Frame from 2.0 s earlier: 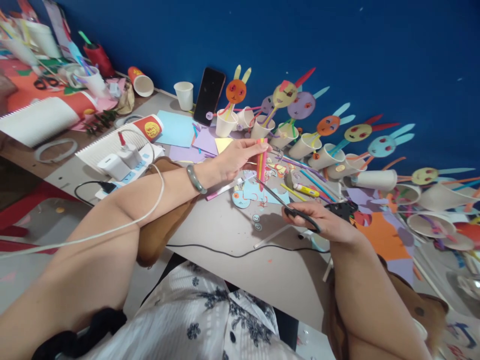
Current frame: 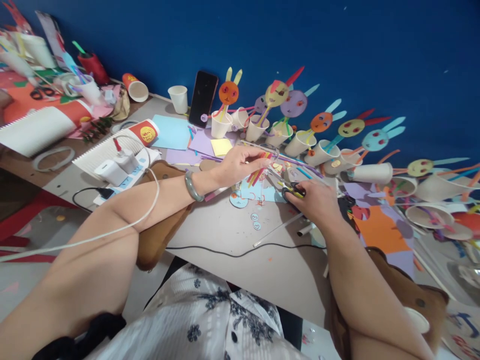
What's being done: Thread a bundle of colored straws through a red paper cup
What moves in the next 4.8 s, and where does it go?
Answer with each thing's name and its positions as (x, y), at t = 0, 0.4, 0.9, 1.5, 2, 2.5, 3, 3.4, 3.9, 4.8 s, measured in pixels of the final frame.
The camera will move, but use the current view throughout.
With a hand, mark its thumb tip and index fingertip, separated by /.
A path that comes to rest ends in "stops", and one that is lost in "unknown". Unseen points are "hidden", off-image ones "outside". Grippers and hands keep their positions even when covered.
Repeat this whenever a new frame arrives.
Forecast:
bundle of colored straws: (258, 171) (258, 173) (269, 192) (269, 192) (266, 196) (261, 188) (263, 207) (266, 211) (265, 209) (268, 202)
left hand: (273, 159)/(255, 171) (273, 162)/(263, 173) (291, 183)/(276, 191) (293, 186)/(283, 195) (288, 184)/(286, 194) (285, 173)/(279, 188) (294, 205)/(281, 211) (289, 217)/(281, 215) (284, 214)/(282, 217) (293, 200)/(287, 210)
right hand: (286, 192)/(294, 193) (284, 194)/(292, 191) (262, 201)/(257, 203) (261, 198)/(252, 209) (260, 200)/(251, 215) (264, 197)/(267, 202) (281, 194)/(281, 194) (282, 194)/(282, 199) (283, 195)/(283, 200) (304, 206)/(281, 185)

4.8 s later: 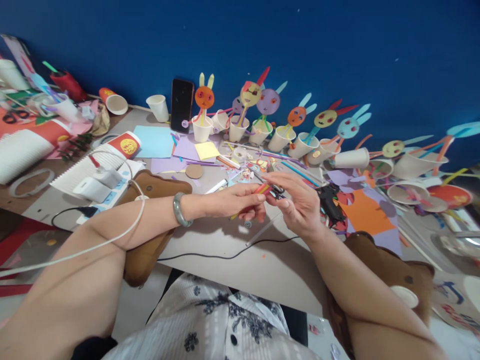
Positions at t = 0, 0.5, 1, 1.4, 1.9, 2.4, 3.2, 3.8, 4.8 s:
bundle of colored straws: (251, 200) (250, 200) (250, 203) (249, 199) (249, 197) (248, 198) (253, 203) (223, 148) (253, 195)
left hand: (273, 195)/(271, 206) (277, 194)/(267, 209) (277, 196)/(267, 212) (276, 190)/(264, 203) (274, 188)/(264, 200) (273, 188)/(267, 199) (276, 204)/(262, 215) (232, 140)/(235, 150) (260, 198)/(251, 205)
right hand: (280, 200)/(261, 182) (278, 209)/(253, 180) (269, 213)/(253, 184) (276, 217)/(258, 172) (290, 208)/(263, 172) (269, 213)/(258, 175) (269, 185)/(261, 189) unknown

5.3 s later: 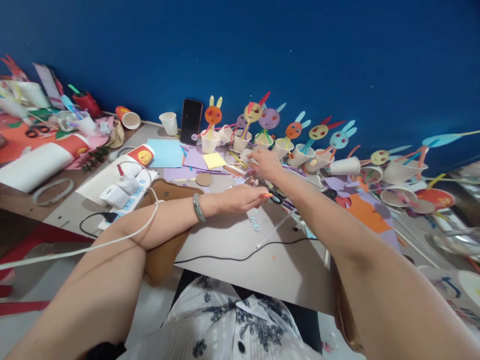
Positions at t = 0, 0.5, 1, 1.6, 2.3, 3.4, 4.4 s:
bundle of colored straws: (262, 196) (260, 193) (254, 178) (256, 185) (249, 182) (243, 175) (244, 174)
roll of clear tape: (246, 156) (290, 165) (286, 177) (274, 186) (266, 173) (257, 166) (258, 166)
left hand: (269, 198)/(260, 205) (265, 196)/(260, 203) (262, 179)/(259, 188) (269, 187)/(268, 195) (262, 171)/(263, 179) (252, 164)/(257, 170) (254, 164)/(258, 171)
right hand: (249, 162)/(247, 160) (280, 171)/(288, 168) (280, 183)/(283, 178) (269, 197)/(273, 193) (289, 183)/(292, 182) (274, 205)/(279, 208) (278, 216)/(278, 217)

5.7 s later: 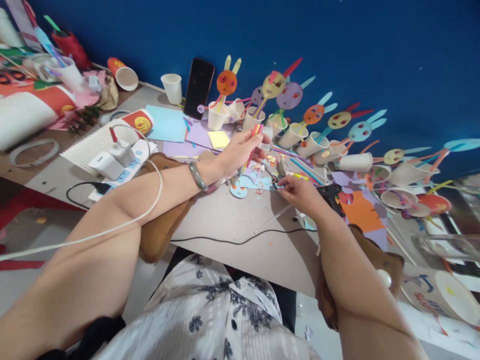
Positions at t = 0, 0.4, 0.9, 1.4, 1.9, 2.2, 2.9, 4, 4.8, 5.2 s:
bundle of colored straws: (253, 141) (254, 138) (254, 136) (255, 133) (255, 133) (255, 131) (256, 133) (265, 169) (274, 169) (274, 173)
roll of clear tape: (266, 135) (266, 135) (267, 133) (267, 131) (266, 133) (267, 132) (269, 132) (292, 169) (293, 171) (291, 174)
left hand: (262, 134)/(268, 142) (263, 134)/(269, 141) (263, 133)/(267, 139) (263, 131)/(268, 138) (263, 130)/(268, 138) (262, 131)/(268, 138) (265, 132)/(270, 141) (292, 159)/(281, 171) (295, 171)/(280, 182) (291, 176)/(278, 187)
right hand: (279, 189)/(277, 188) (270, 184)/(266, 183) (269, 178)/(268, 181) (215, 198)/(212, 200) (214, 197)/(209, 195) (220, 187)/(217, 187) (229, 198)/(224, 197) (293, 170)/(290, 161) (290, 175)/(291, 174) (299, 173)/(297, 176)

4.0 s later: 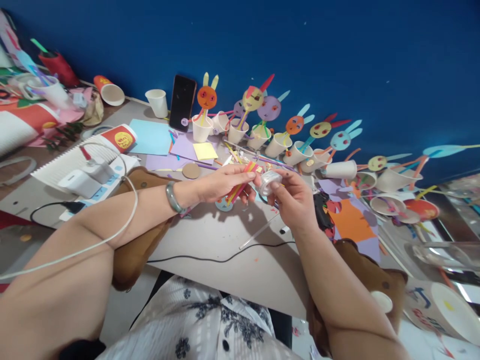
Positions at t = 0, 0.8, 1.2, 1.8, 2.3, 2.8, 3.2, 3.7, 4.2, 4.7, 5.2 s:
bundle of colored straws: (241, 183) (250, 182) (251, 186) (251, 184) (252, 185) (252, 186) stops
roll of clear tape: (269, 182) (269, 184) (268, 187) (267, 186) (269, 185) (268, 186) (268, 191) stops
left hand: (265, 172)/(257, 184) (268, 185)/(258, 195) (266, 190)/(256, 201) (264, 187)/(256, 198) (262, 189)/(258, 200) (264, 191)/(259, 201) (264, 193)/(260, 203) stops
right hand: (269, 182)/(269, 173) (268, 188)/(268, 187) (276, 186)/(274, 189) (267, 187)/(268, 191) (281, 178)/(280, 184) (294, 170)/(293, 179) (280, 181)/(281, 186) (306, 171)/(299, 176) (262, 188)/(265, 175) (267, 187)/(269, 189) (279, 177)/(282, 183)

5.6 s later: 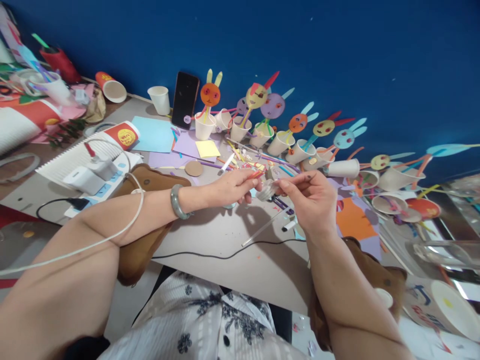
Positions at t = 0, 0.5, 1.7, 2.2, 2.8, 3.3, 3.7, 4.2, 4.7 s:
bundle of colored straws: (253, 177) (253, 174) (257, 187) (258, 187) (258, 182) (258, 188) (256, 179) (253, 170) (250, 165)
roll of clear tape: (264, 191) (254, 199) (254, 207) (255, 208) (258, 204) (255, 205) (253, 197) (253, 190) (255, 190)
left hand: (260, 180)/(259, 190) (261, 178)/(262, 188) (266, 193)/(257, 202) (268, 192)/(261, 203) (267, 187)/(267, 198) (266, 193)/(265, 204) (261, 183)/(266, 192) (258, 174)/(265, 182) (258, 167)/(265, 176)
right hand: (278, 179)/(289, 184) (264, 188)/(274, 190) (269, 198)/(276, 193) (271, 192)/(274, 193) (275, 181)/(280, 189) (268, 188)/(272, 193) (273, 185)/(279, 185) (271, 193)/(274, 193) (276, 192)/(278, 193)

